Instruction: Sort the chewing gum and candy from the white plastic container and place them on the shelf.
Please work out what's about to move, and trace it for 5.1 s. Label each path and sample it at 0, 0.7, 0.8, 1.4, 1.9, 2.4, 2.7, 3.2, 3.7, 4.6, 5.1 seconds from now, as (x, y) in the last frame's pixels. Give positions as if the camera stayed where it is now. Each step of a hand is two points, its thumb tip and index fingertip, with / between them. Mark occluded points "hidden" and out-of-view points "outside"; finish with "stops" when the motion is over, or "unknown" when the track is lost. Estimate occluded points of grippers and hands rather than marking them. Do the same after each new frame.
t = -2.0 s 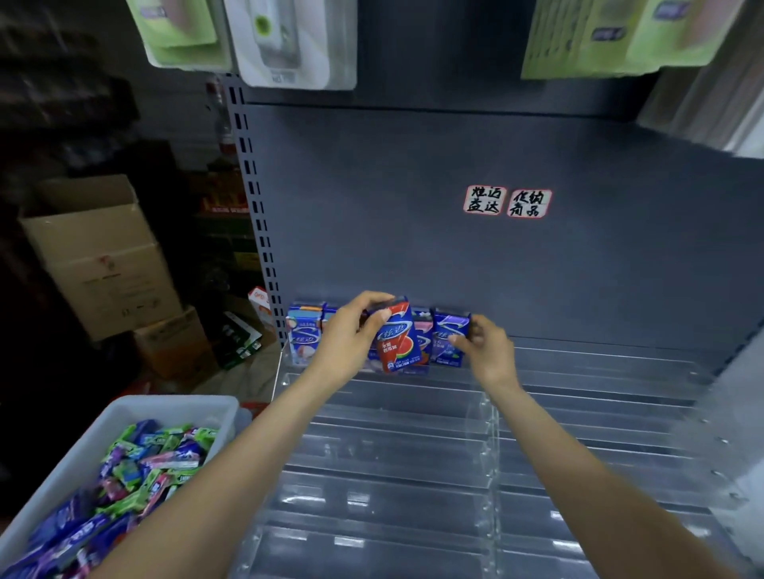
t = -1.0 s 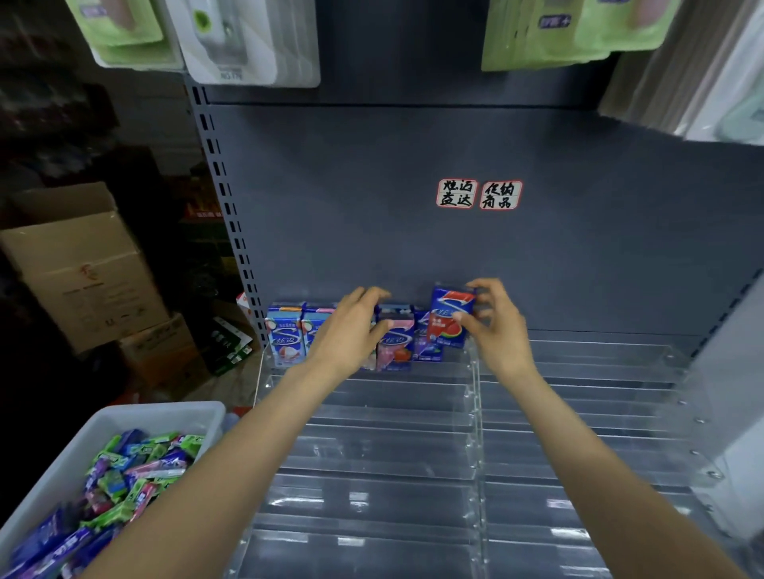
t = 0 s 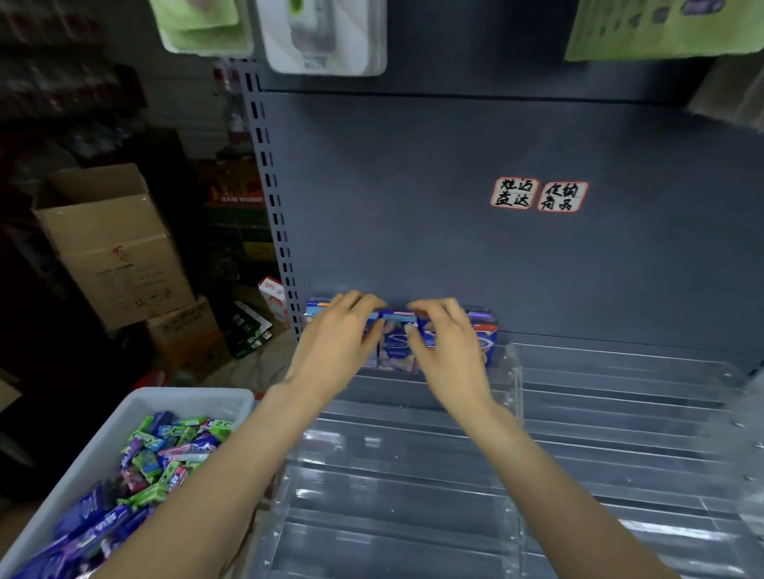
blue and pink strawberry gum box: hidden hidden hidden hidden (139, 425) (120, 427) (124, 423) (119, 365) (244, 340) (252, 358) (289, 351)
blue and purple gum box: hidden hidden hidden (171, 433) (171, 433) (190, 445) (182, 442) (150, 373) (304, 333) (315, 370) (290, 369)
left hand: (380, 319)/(382, 303) (124, 444)/(133, 437) (128, 454)/(141, 439) (148, 461)/(162, 447) (122, 421)/(117, 418) (106, 425)/(92, 423) (108, 421)/(96, 420) (108, 372)/(113, 366) (252, 350)/(225, 309) (262, 365)/(245, 318) (296, 360)/(292, 310)
right hand: (409, 326)/(409, 305) (176, 444)/(183, 427) (179, 453)/(187, 429) (205, 446)/(198, 429) (184, 413)/(192, 408) (194, 441)/(212, 438) (188, 442)/(201, 432) (174, 366)/(172, 359) (323, 327)/(322, 306) (342, 373)/(331, 335) (326, 339)/(327, 322)

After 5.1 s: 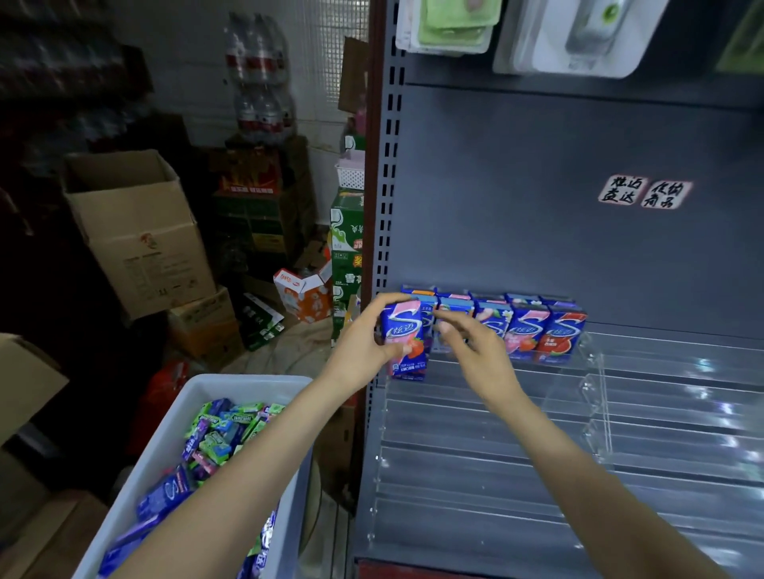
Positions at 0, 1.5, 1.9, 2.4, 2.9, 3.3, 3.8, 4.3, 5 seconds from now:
blue and pink strawberry gum box: (405, 335) (409, 366) (415, 365) stops
blue and pink strawberry gum box: hidden hidden hidden hidden (212, 406) (210, 406) (210, 415) (194, 420) (139, 525)
blue and pink strawberry gum box: (230, 519) (230, 519) (230, 519) (230, 519) (230, 519) (230, 519) (230, 519) (230, 519) (222, 503)
left hand: (416, 343)/(410, 296) (395, 350)/(386, 327) (256, 397)/(255, 381) (197, 443)/(194, 420) (199, 442)/(203, 420) (173, 423)/(174, 395) (178, 421)/(175, 396) (195, 420)/(196, 409) (138, 525)/(128, 522)
right hand: (438, 324)/(432, 309) (431, 358)/(440, 326) (300, 386)/(297, 375) (228, 430)/(241, 410) (223, 414)/(232, 408) (214, 406)/(214, 411) (207, 409)/(217, 407) (209, 406)/(205, 391) (208, 523)/(227, 483)

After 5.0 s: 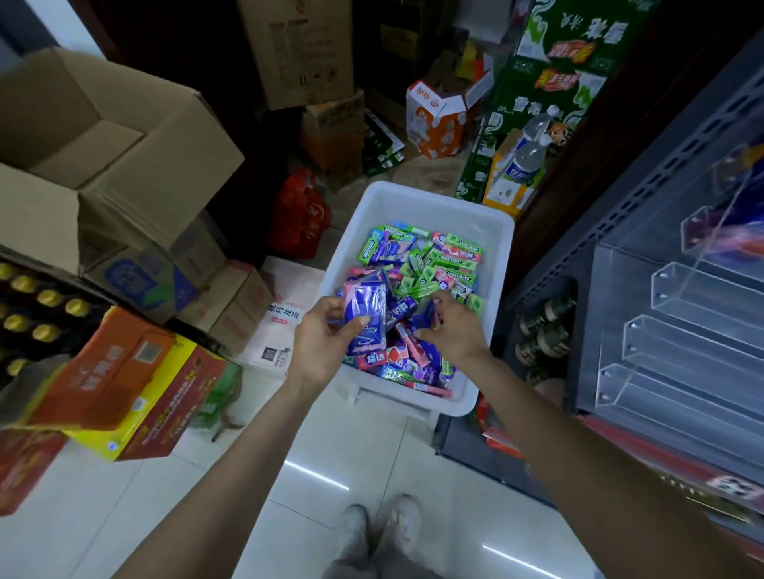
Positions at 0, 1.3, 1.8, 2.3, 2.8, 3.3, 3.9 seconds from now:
blue and pink strawberry gum box: (365, 315) outside outside outside outside outside outside
blue and pink strawberry gum box: (425, 318) outside outside outside outside outside hidden
left hand: (365, 315)/(352, 309) outside outside outside outside outside outside
right hand: (414, 331)/(427, 300) outside outside outside outside outside outside

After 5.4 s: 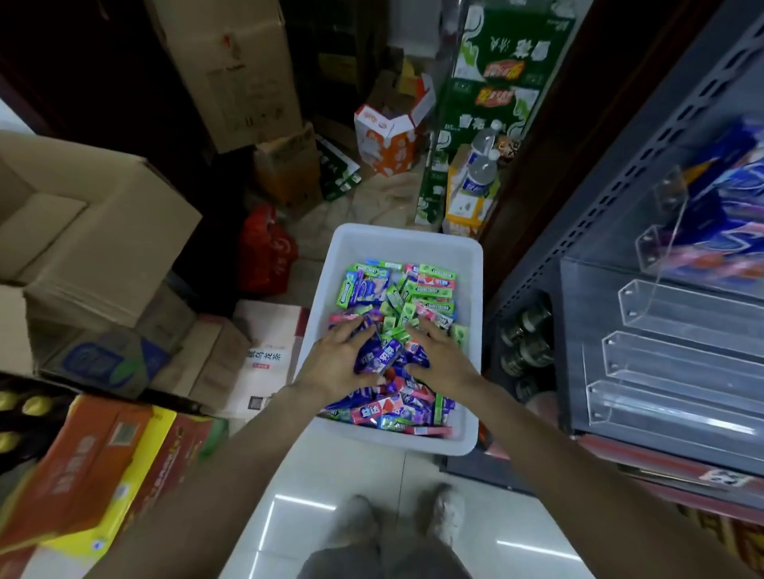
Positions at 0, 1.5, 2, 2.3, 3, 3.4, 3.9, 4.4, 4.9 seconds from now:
blue and red watermelon gum box: hidden (355, 308) (374, 296) (454, 262) outside outside outside outside outside
blue gum box with pastel pattern: hidden (416, 336) (438, 318) (516, 277) outside outside outside outside outside
left hand: (384, 374)/(373, 318) (362, 315)/(350, 296) (386, 291)/(386, 298) (442, 248)/(447, 256) outside outside outside outside outside
right hand: (403, 364)/(404, 318) (404, 347)/(417, 315) (445, 310)/(466, 302) (533, 266)/(542, 254) outside outside outside outside outside

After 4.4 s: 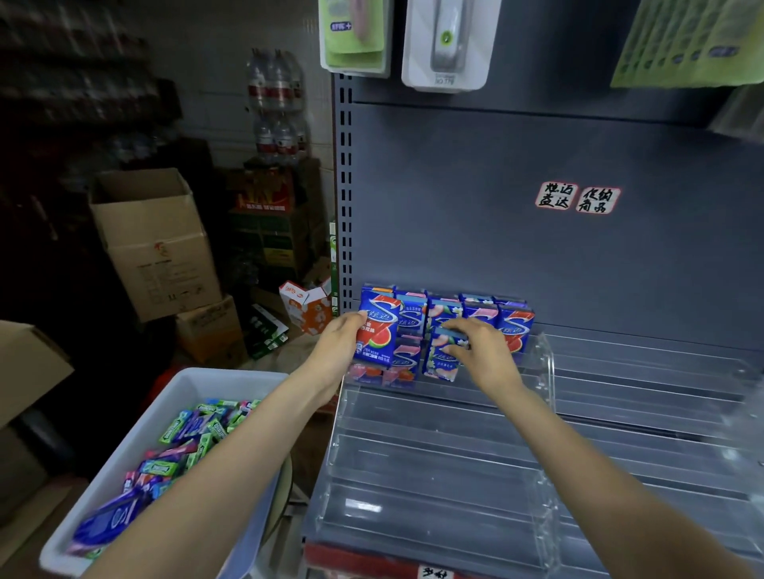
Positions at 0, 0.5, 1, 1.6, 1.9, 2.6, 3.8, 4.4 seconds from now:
blue and red watermelon gum box: (377, 328) (394, 336) (453, 341) (435, 366) (426, 368) stops
blue gum box with pastel pattern: (445, 355) (439, 358) (437, 371) hidden hidden hidden hidden hidden
blue and pink strawberry gum box: (110, 518) (110, 518) (110, 518) (110, 518) (110, 518) (125, 507) (132, 473) (243, 364)
blue and pink strawberry gum box: hidden hidden hidden hidden hidden (175, 488) (177, 455) (289, 372)
left hand: (366, 310)/(365, 314) (382, 328)/(386, 319) (409, 333)/(408, 305) (399, 346)/(405, 317) (354, 355)/(361, 337) (112, 520)/(136, 482) (132, 471)/(129, 456) (246, 358)/(250, 354)
right hand: (450, 345)/(444, 323) (449, 337)/(446, 311) (459, 329)/(461, 306) (432, 355)/(436, 330) (378, 351)/(381, 328) (163, 495)/(182, 464) (194, 454)/(198, 448) (292, 383)/(302, 372)

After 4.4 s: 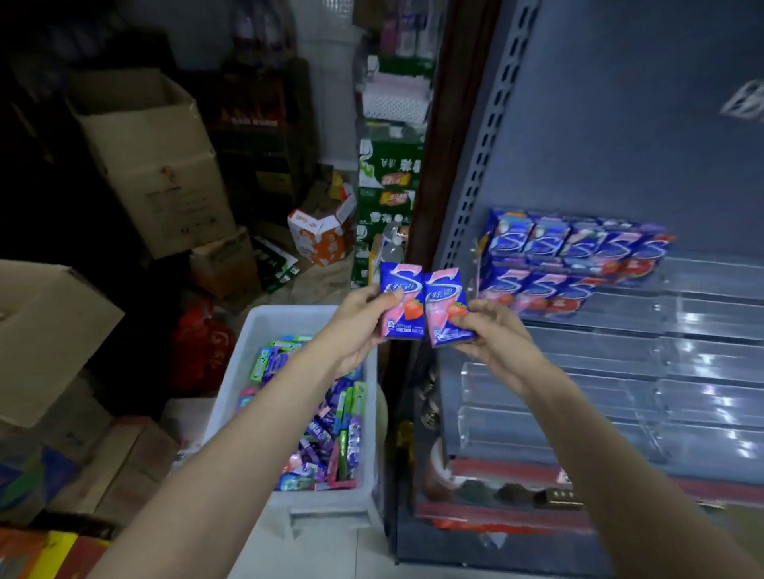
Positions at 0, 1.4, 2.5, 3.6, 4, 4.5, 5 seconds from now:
blue and pink strawberry gum box: (402, 301) (660, 266) (621, 297) (614, 299) hidden hidden hidden
blue and pink strawberry gum box: (446, 307) (612, 291) (614, 274) (614, 274) hidden hidden hidden
left hand: (403, 295)/(408, 290) (629, 259)/(632, 227) (581, 279)/(584, 249) (352, 353)/(344, 344) (273, 413)/(268, 383) (285, 419)/(276, 370) (284, 379)/(278, 366)
right hand: (451, 319)/(459, 307) (632, 274)/(639, 256) (621, 297)/(621, 266) (396, 353)/(387, 336) (310, 406)/(315, 377) (332, 396)/(335, 377) (323, 372)/(328, 363)

